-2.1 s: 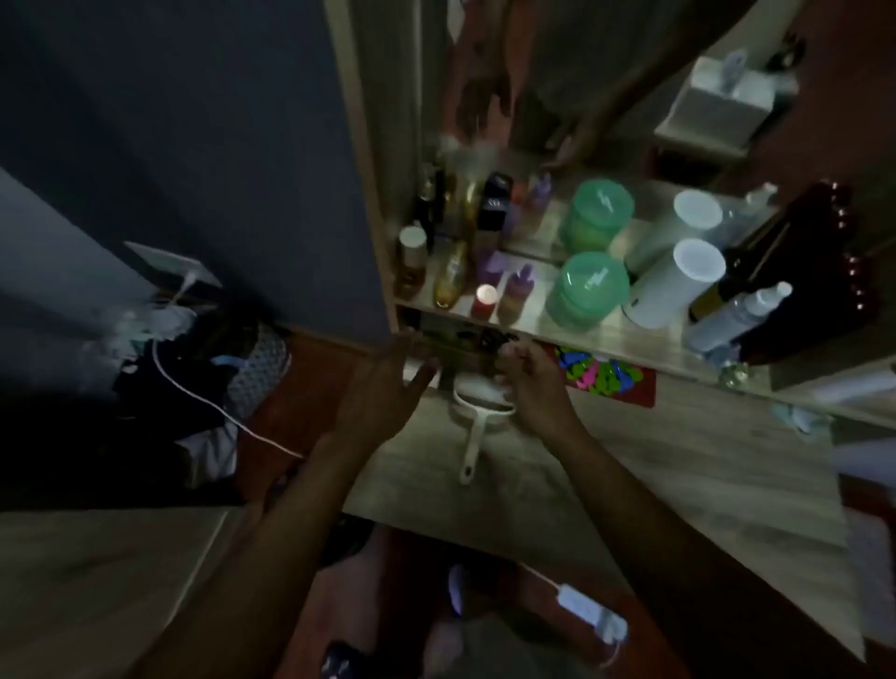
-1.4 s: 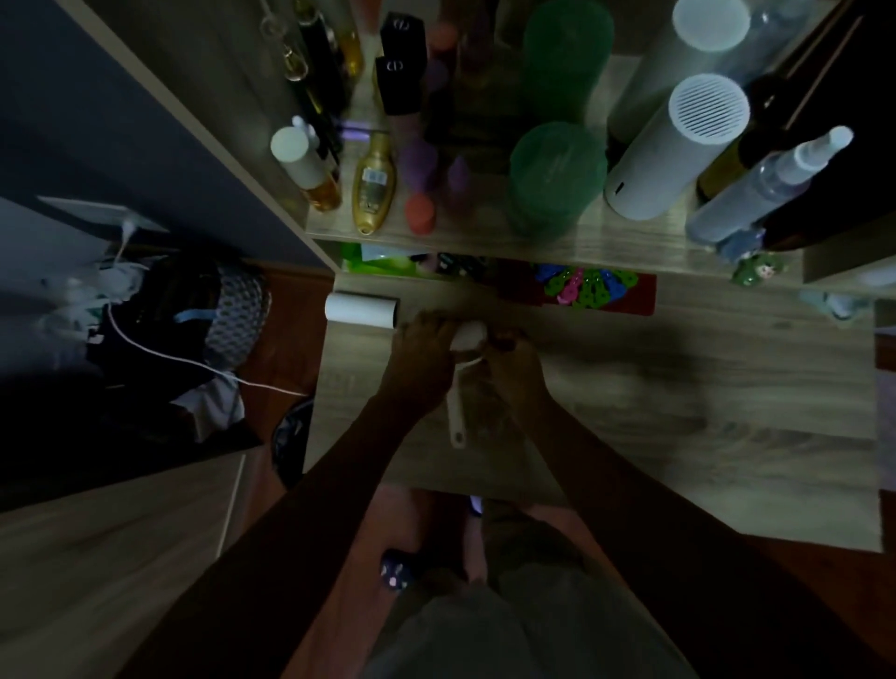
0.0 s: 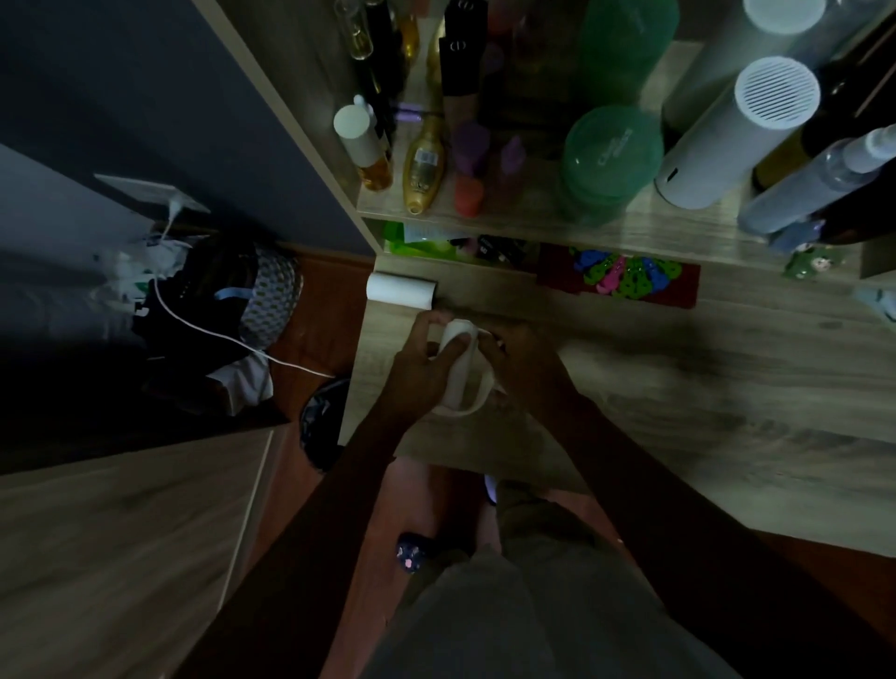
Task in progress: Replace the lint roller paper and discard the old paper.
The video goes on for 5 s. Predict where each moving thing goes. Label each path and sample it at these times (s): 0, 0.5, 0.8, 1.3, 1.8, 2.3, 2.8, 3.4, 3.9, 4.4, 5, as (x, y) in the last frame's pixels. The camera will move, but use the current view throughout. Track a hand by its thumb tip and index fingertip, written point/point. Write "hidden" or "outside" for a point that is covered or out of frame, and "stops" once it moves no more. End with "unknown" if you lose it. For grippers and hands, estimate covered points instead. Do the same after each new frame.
white lint roller handle: (493, 389) (485, 393) (487, 397) (510, 391) (527, 394) (570, 390) (564, 379) stops
thin used lint paper roll: (455, 364) (452, 371) (453, 375) (468, 371) (466, 357) (473, 356) (479, 366) (443, 367) (429, 350) (417, 336) (420, 331)
round white roller end cap: hidden hidden hidden hidden hidden hidden hidden (441, 398) (447, 372) (452, 352) (457, 347)
left hand: (468, 331)/(454, 320) (467, 327)/(454, 332) (460, 332)/(447, 329) (479, 337)/(462, 326) (478, 322)/(459, 316) (495, 318)/(473, 317) (486, 325)/(485, 320) (434, 329)/(446, 343) (398, 317)/(410, 319) (389, 311)/(396, 320) (397, 307)/(406, 313)
right hand: (484, 333)/(482, 337) (482, 337)/(484, 354) (479, 357)/(485, 368) (505, 346)/(506, 365) (512, 355)/(516, 374) (546, 353)/(543, 374) (515, 330)/(509, 320) (466, 309)/(471, 302) (472, 311)/(477, 301) (445, 374)/(465, 352) (448, 356)/(465, 339)

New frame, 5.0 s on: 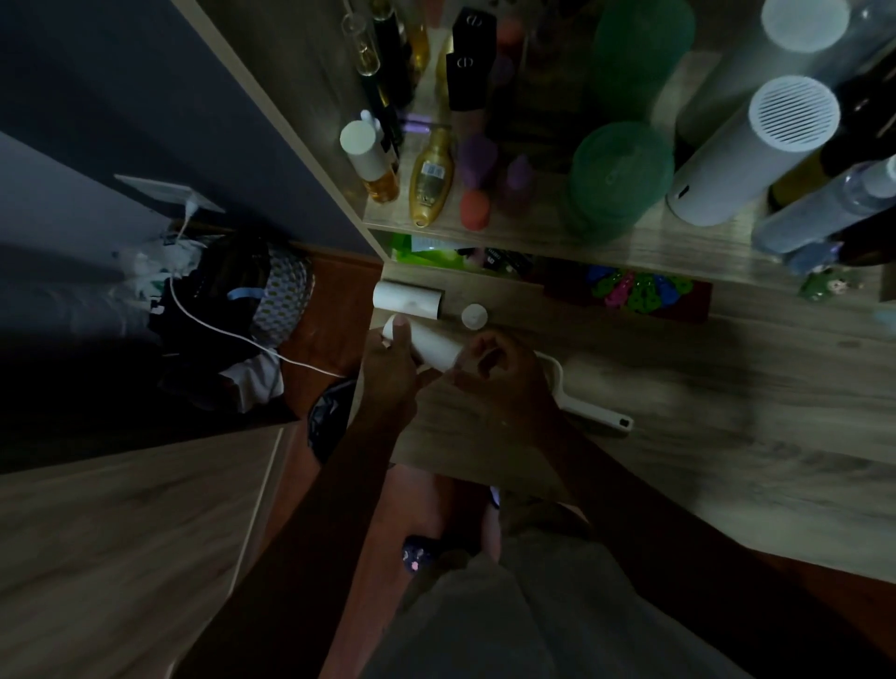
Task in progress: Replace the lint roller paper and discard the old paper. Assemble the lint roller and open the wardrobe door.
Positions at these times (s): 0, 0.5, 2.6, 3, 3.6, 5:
thin used lint paper roll: (424, 343) (424, 335) (342, 467) (369, 458) (339, 450) hidden
fresh white lint paper roll: (407, 298) (407, 298) hidden hidden hidden (432, 332)
round white roller end cap: (461, 360) (492, 343) hidden hidden hidden hidden
right hand: (451, 369)/(469, 352) (487, 346)/(499, 336) (356, 474)/(357, 453) (382, 463)/(382, 445) (347, 466)/(350, 449) (469, 326)/(476, 311)

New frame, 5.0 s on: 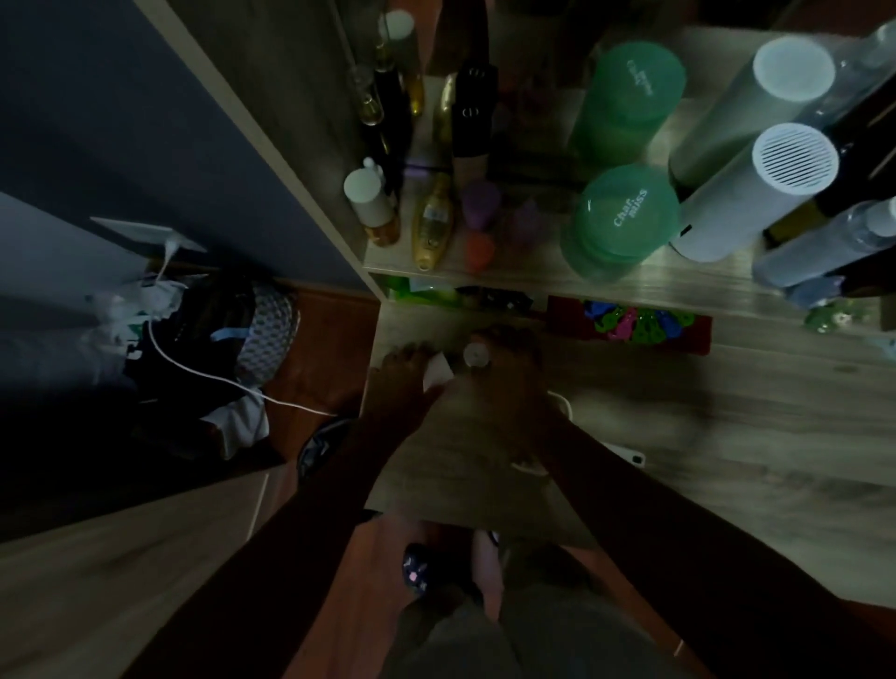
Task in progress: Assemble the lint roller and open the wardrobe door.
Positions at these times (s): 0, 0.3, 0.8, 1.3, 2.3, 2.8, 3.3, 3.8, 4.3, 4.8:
white lint roller handle: (613, 449) (613, 449) (613, 449) (613, 449) (613, 449) (613, 449) (613, 449) (613, 449) (613, 449) (572, 486)
fresh white lint paper roll: (435, 372) (424, 395) (416, 416) (418, 425) (423, 402) (403, 401) (396, 398) (400, 400) (407, 394) (419, 397)
round white roller end cap: (476, 356) (466, 348) (427, 388) (428, 401) (402, 373) (369, 384) (359, 389) (364, 387) (379, 367) (392, 368)
round white roller end cap: hidden hidden (521, 373) (521, 373) (519, 368) (493, 380) (437, 424) (434, 422) (435, 428) (449, 435)
left hand: (446, 385)/(428, 352) (443, 414)/(420, 380) (438, 434)/(409, 364) (448, 435)/(420, 368) (434, 372)/(400, 368) (386, 374)/(397, 387) (373, 375)/(381, 384) (379, 373)/(382, 383) (409, 387)/(384, 367) (427, 394)/(395, 367)
right hand: (473, 365)/(478, 349) (458, 359)/(463, 346) (441, 401)/(435, 381) (442, 424)/(434, 399) (522, 374)/(521, 369) (494, 371)/(499, 376) (451, 411)/(451, 405) (442, 409)/(449, 404) (452, 418)/(466, 416) (548, 398)/(557, 393)

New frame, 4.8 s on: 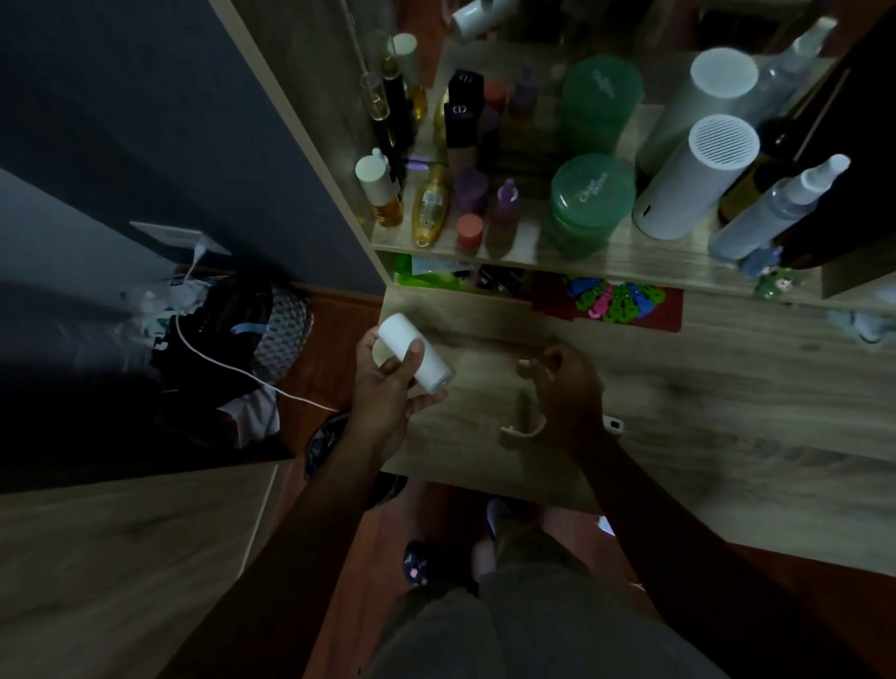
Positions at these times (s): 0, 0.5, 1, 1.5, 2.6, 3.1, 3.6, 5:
white lint roller handle: (543, 420) (494, 377) (104, 602) outside outside outside outside hidden
fresh white lint paper roll: (414, 351) (382, 357) (283, 369) (264, 384) (292, 412) (283, 423) (296, 437) outside
round white roller end cap: (392, 325) (355, 326) (238, 317) (213, 324) (246, 361) (240, 370) (272, 376) hidden
round white roller end cap: (438, 379) (407, 391) (310, 430) (293, 454) (319, 479) (305, 489) (308, 513) hidden
left hand: (421, 346)/(394, 327) (386, 347)/(362, 327) (277, 367)/(249, 321) (257, 381)/(232, 330) (282, 406)/(271, 364) (271, 422)/(269, 374) (296, 445)/(276, 384) outside
right hand: (531, 364)/(540, 361) (501, 349)/(502, 377) (339, 296)/(365, 325) (323, 302)/(355, 335) (342, 330)/(369, 367) (330, 336)/(350, 378) (320, 361)/(348, 392) outside/(31, 476)

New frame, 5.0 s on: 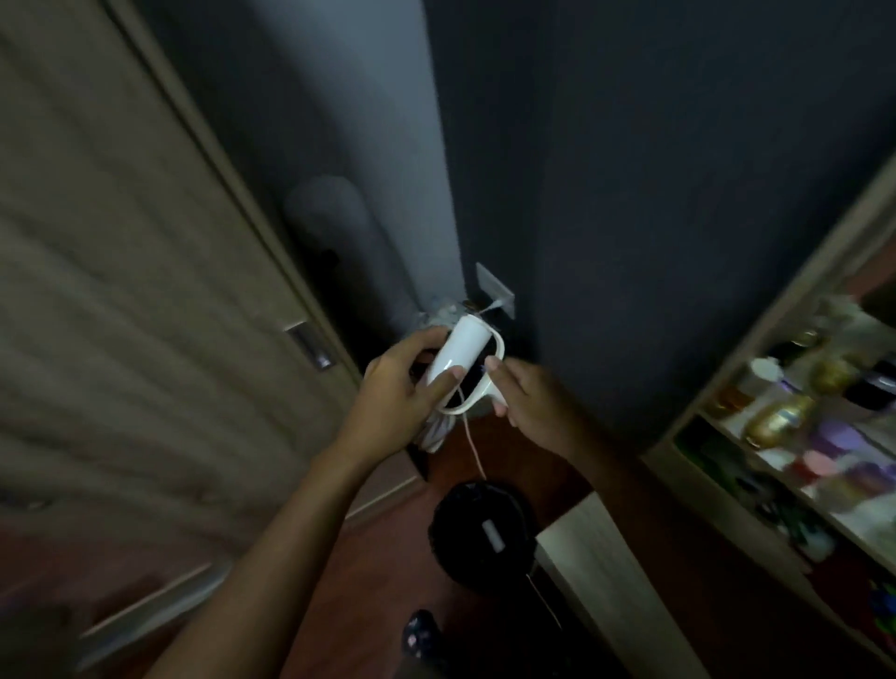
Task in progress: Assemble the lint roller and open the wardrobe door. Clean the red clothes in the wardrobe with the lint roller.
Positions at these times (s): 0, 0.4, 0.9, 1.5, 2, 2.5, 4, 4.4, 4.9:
white lint roller handle: (487, 388) (362, 348) (340, 337) (302, 343) (195, 368) (65, 390) outside (2, 314) outside
fresh white lint paper roll: (458, 353) (341, 316) (326, 305) (279, 314) (165, 340) (25, 367) outside outside outside
wooden sliding wardrobe door: (140, 336) (140, 336) (137, 270) (46, 306) outside outside outside stops
left hand: (459, 369)/(451, 335) (282, 349)/(276, 378) (305, 335)/(304, 362) (252, 363)/(250, 380) (41, 360)/outside outside outside outside outside
right hand: (489, 355)/(496, 398) (368, 321)/(364, 357) (346, 315)/(339, 341) (305, 321)/(300, 353) (183, 357)/(197, 378) (50, 399)/(67, 404) outside outside/(7, 334) outside

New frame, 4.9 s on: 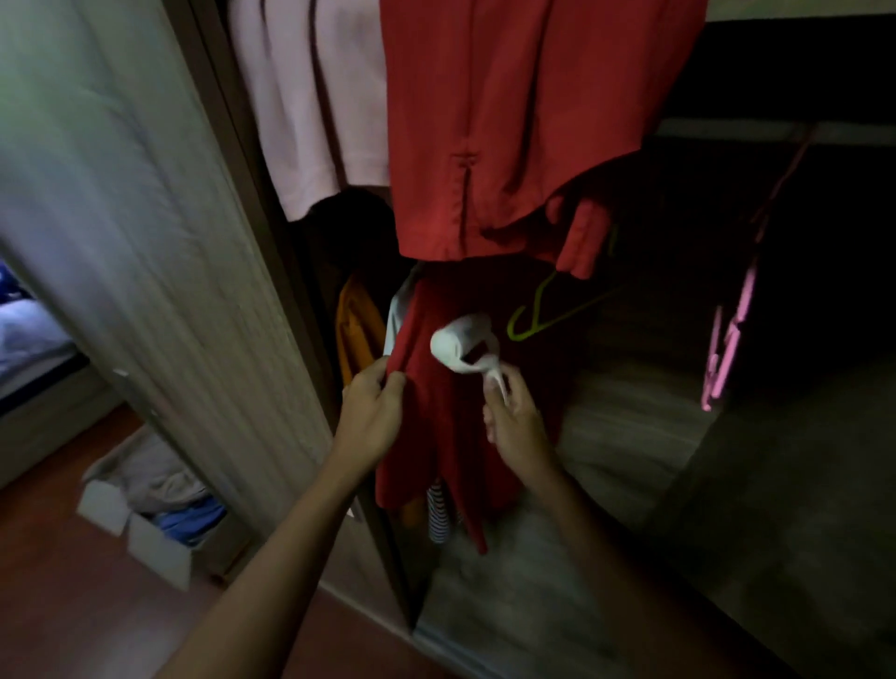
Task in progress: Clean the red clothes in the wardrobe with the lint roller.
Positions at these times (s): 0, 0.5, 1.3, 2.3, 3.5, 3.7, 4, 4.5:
white lint roller handle: (494, 374) (490, 383) (480, 474) (478, 494) (511, 458) (513, 407) (529, 307) (486, 488)
fresh white lint paper roll: (461, 340) (458, 356) (458, 466) (458, 489) (493, 455) (491, 398) (497, 279) (460, 484)
left hand: (396, 369)/(415, 378) (386, 366)/(392, 386) (377, 365)/(385, 386) (397, 372)/(409, 384) (384, 365)/(399, 368) (384, 366)/(401, 378) (391, 367)/(409, 376) (390, 371)/(405, 385)
right hand: (486, 378)/(480, 377) (486, 395)/(487, 411) (479, 482)/(483, 488) (483, 506)/(480, 510) (514, 472)/(520, 471) (516, 420)/(517, 423) (539, 345)/(532, 332) (495, 504)/(491, 498)

